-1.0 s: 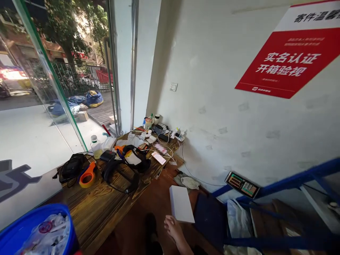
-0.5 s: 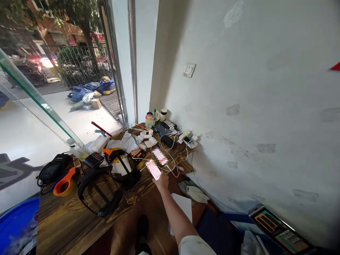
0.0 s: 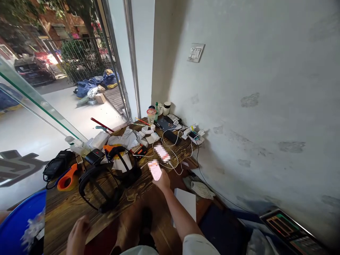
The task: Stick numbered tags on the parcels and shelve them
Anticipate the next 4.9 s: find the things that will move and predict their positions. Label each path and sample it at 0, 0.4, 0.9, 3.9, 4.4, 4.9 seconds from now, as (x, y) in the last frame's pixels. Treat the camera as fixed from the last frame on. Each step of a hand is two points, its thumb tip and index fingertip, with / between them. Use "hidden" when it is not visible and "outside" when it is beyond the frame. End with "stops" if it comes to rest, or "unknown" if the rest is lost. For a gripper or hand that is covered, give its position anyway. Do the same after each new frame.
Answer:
smartphone in a beige case: (155, 170) (137, 225) outside hidden hidden hidden
left hand: (93, 214)/(95, 218) (132, 205)/(138, 202) outside unknown
right hand: (155, 180)/(159, 172) (138, 228)/(149, 207) outside unknown

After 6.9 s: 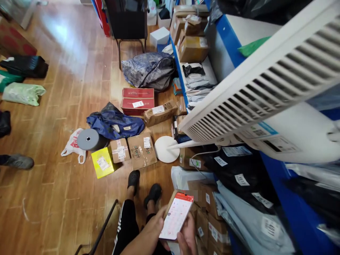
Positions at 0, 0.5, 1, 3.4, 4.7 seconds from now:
smartphone in a beige case: (176, 216) (148, 177) (144, 167) outside hidden
left hand: (163, 217)/(172, 202) (138, 174)/(149, 171) (134, 162)/(144, 162) outside/(163, 239) unknown
right hand: (181, 230)/(183, 208) (150, 182)/(156, 176) (144, 170)/(152, 169) unknown

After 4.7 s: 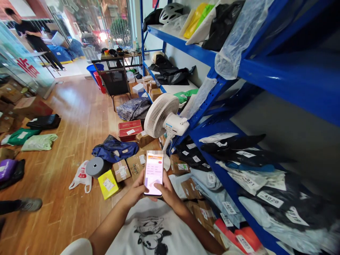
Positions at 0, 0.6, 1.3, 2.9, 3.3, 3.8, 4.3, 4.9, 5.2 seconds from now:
right hand: (155, 184)/(155, 168) (155, 188)/(154, 169) (153, 184)/(154, 168) (158, 178)/(153, 167) (157, 180)/(153, 167) (159, 164)/(154, 164) (158, 178)/(153, 167) stops

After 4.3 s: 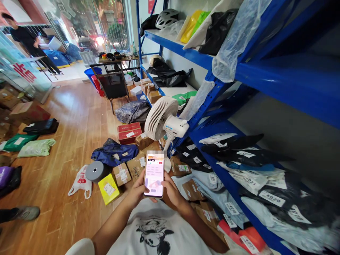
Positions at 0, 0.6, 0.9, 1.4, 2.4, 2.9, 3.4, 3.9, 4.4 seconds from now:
left hand: (147, 192)/(148, 165) (147, 193)/(150, 165) (147, 193)/(149, 164) (147, 194)/(148, 164) (147, 197)/(149, 167) (148, 198)/(152, 168) (146, 197)/(149, 168) (146, 199)/(149, 168) (148, 202)/(153, 170)
right hand: (161, 182)/(155, 171) (159, 182)/(154, 169) (159, 182)/(155, 170) (153, 186)/(154, 170) (156, 181)/(154, 171) (166, 170)/(159, 167) (166, 193)/(162, 176) (165, 191)/(165, 175) (163, 175)/(158, 170)

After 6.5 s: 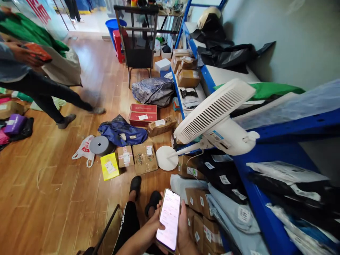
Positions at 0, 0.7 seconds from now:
right hand: (181, 198)/(163, 196) (178, 194)/(160, 189)

